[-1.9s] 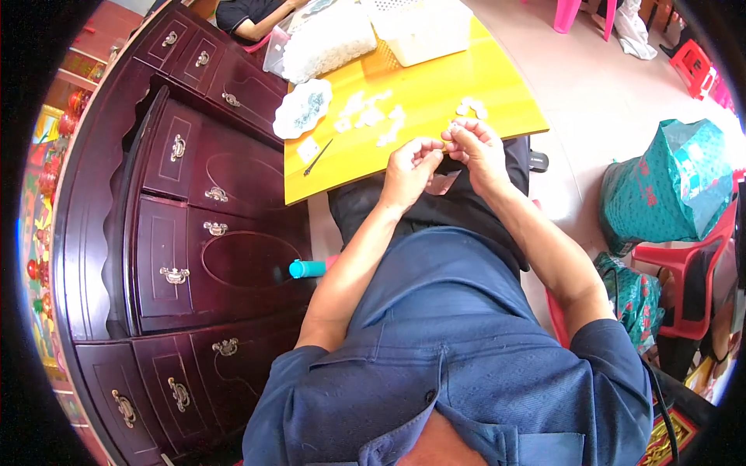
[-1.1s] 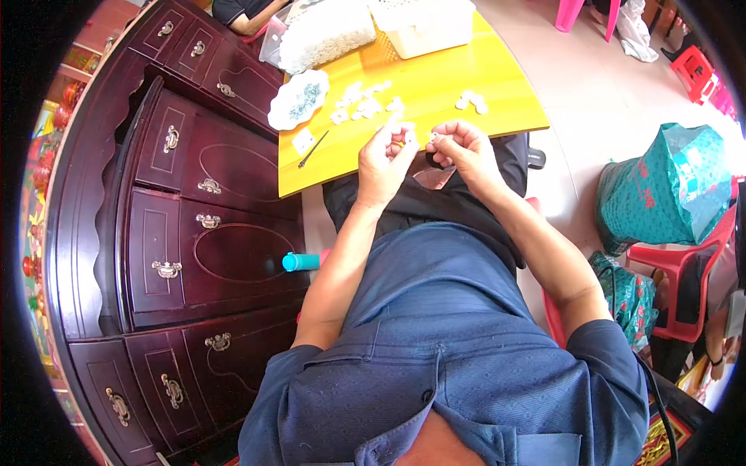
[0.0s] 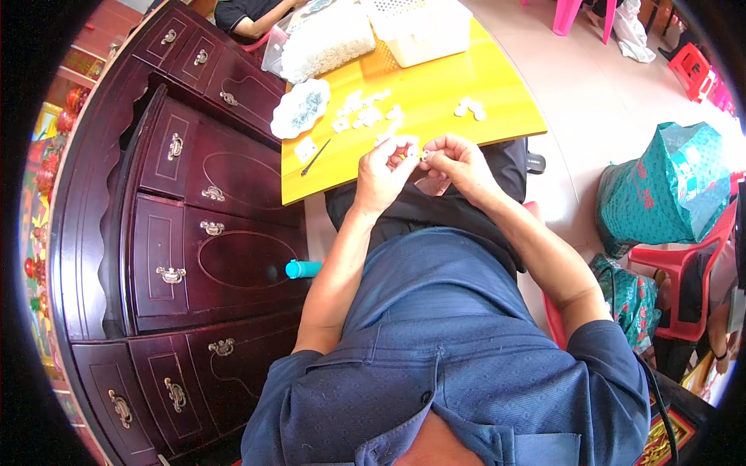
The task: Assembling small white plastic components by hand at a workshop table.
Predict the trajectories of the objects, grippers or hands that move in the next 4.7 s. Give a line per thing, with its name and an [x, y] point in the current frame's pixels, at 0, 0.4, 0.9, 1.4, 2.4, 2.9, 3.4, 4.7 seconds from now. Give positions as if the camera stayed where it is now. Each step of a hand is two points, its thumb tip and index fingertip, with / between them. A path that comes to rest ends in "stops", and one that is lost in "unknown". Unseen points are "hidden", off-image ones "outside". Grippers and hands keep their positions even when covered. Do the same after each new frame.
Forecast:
round white plastic shell: [425, 154] [425, 154] [425, 157] [425, 156] [433, 150] [435, 146] [436, 150] [446, 148]
left hand: [415, 155]/[414, 143] [414, 155]/[413, 142] [415, 157]/[413, 144] [416, 156]/[414, 145] [400, 152]/[407, 150] [409, 154]/[412, 150] [401, 152]/[405, 148] [457, 188]/[457, 180]
right hand: [429, 154]/[425, 151] [429, 154]/[425, 151] [429, 155]/[424, 153] [428, 155]/[424, 153] [436, 151]/[434, 147] [439, 146]/[437, 143] [439, 149]/[437, 146] [447, 148]/[445, 147]

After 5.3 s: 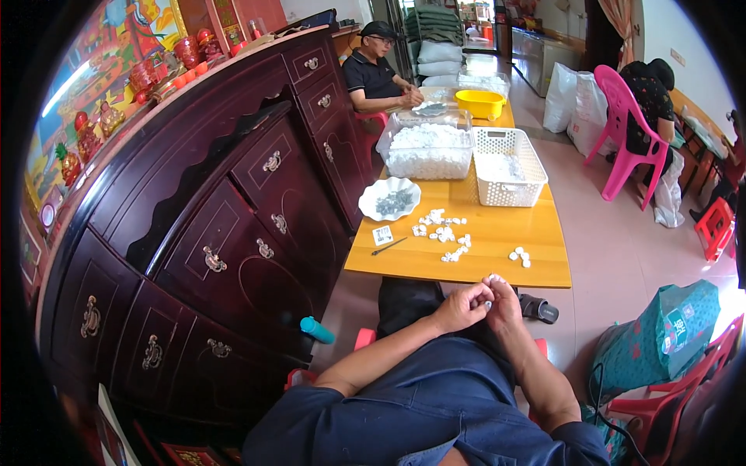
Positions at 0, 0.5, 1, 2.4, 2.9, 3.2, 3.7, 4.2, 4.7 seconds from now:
round white plastic shell: [493, 277] [493, 277] hidden [473, 279] [472, 282] stops
white plastic insert with holes: [487, 305] [483, 300] [480, 292] [465, 272] [466, 275] [465, 276] [467, 278] stops
left hand: [487, 306]/[489, 300] [483, 301]/[487, 296] [480, 292]/[481, 288] [463, 273]/[466, 270] [466, 275]/[468, 273] [466, 275]/[466, 272] [468, 278]/[469, 275] [468, 280]/[470, 278] [467, 282]/[468, 281]
right hand: [494, 278]/[492, 276] [496, 277]/[494, 275] [495, 277]/[494, 275] [477, 281]/[475, 277] [476, 283]/[474, 279] [474, 283]/[472, 280] [472, 285]/[471, 281] [471, 285]/[468, 283] [470, 287]/[467, 286]

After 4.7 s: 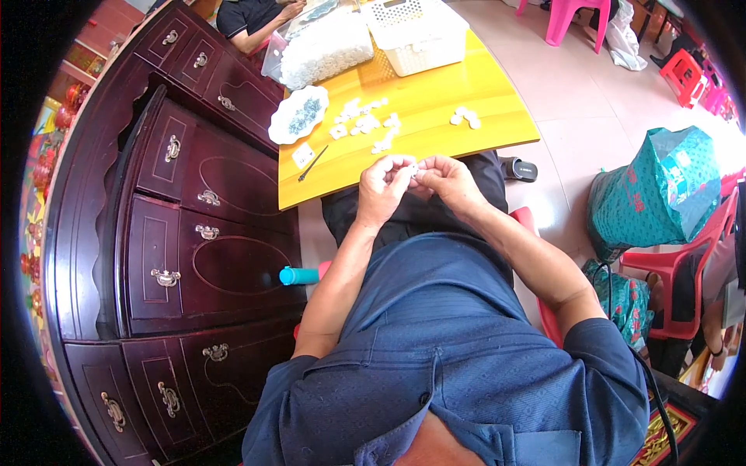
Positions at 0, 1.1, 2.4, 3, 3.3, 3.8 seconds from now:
round white plastic shell: [417, 171] [416, 169] [415, 171] [422, 167] [427, 165] [425, 147]
left hand: [410, 168]/[412, 166] [419, 181]/[416, 161] [418, 178]/[416, 168] [413, 175]/[408, 158] [355, 148]/[353, 143] [349, 123]/[352, 118]
right hand: [417, 172]/[413, 172] [418, 167]/[417, 173] [420, 168]/[417, 176] [430, 162]/[422, 172] [437, 167]/[430, 178] [439, 152]/[442, 160]

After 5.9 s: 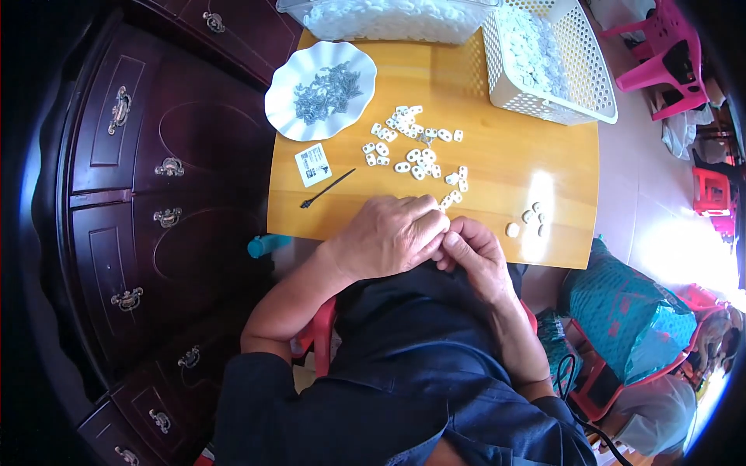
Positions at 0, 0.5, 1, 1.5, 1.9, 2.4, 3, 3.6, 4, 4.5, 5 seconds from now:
left hand: [440, 234]/[436, 230] [441, 234]/[442, 227] [439, 230]/[435, 226] [435, 227]/[429, 226] [440, 228]/[433, 224] [438, 242]/[434, 239] [396, 202]/[392, 200] [391, 196]/[387, 198] [393, 197]/[388, 198] [391, 196]/[388, 197] [420, 216]/[415, 216]
right hand: [451, 234]/[438, 244] [452, 233]/[438, 240] [448, 233]/[444, 233] [441, 233]/[443, 232] [451, 222]/[446, 225] [457, 171]/[464, 172] [465, 165]/[467, 162] [429, 209]/[436, 200] [435, 201]/[441, 198] [433, 201]/[442, 197] [461, 227]/[457, 220]

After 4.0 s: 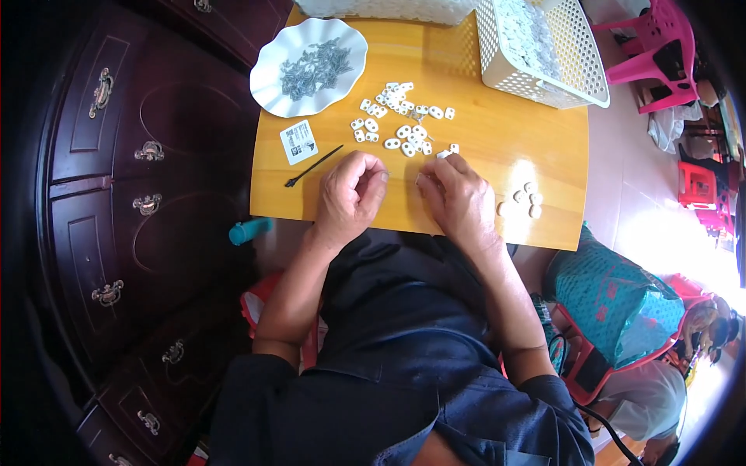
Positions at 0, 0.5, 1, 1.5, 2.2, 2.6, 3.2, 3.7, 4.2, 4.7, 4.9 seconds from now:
small metal pin: hidden hidden [420, 195] [447, 218] [445, 222] [444, 225] [444, 228] [449, 219] stops
small white plastic housing: hidden hidden [444, 208] [449, 221] [446, 226] [446, 228] [446, 231] [453, 225] [454, 224] [451, 226] [449, 228]
left hand: [381, 174]/[376, 176] [379, 174]/[376, 175] [410, 194]/[405, 194] [442, 213]/[437, 211] [439, 217]/[438, 216] [439, 219]/[438, 217] [438, 220]/[438, 218] [386, 159]/[395, 147] [410, 185]/[412, 174] [443, 219]/[442, 219] [444, 220]/[441, 220]
right hand: [425, 179]/[430, 176] [422, 179]/[432, 175] [452, 206]/[447, 199] [455, 220]/[457, 212] [450, 227]/[454, 223] [449, 227]/[455, 225] [450, 230]/[455, 227] [458, 224]/[461, 221] stops

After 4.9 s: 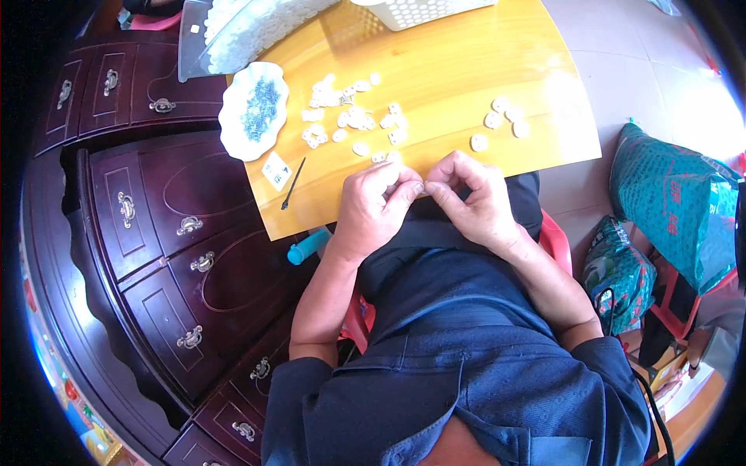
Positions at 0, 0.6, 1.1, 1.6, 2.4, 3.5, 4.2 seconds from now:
oval white two-hole plastic piece: [360, 148] [360, 148] [359, 146] [357, 144] [375, 156] [411, 173] [423, 177]
left hand: [416, 183]/[413, 183] [412, 181]/[415, 186] [370, 156]/[371, 151] [358, 154]/[357, 143] [375, 162]/[375, 152] [409, 179]/[412, 160] [419, 184]/[423, 165]

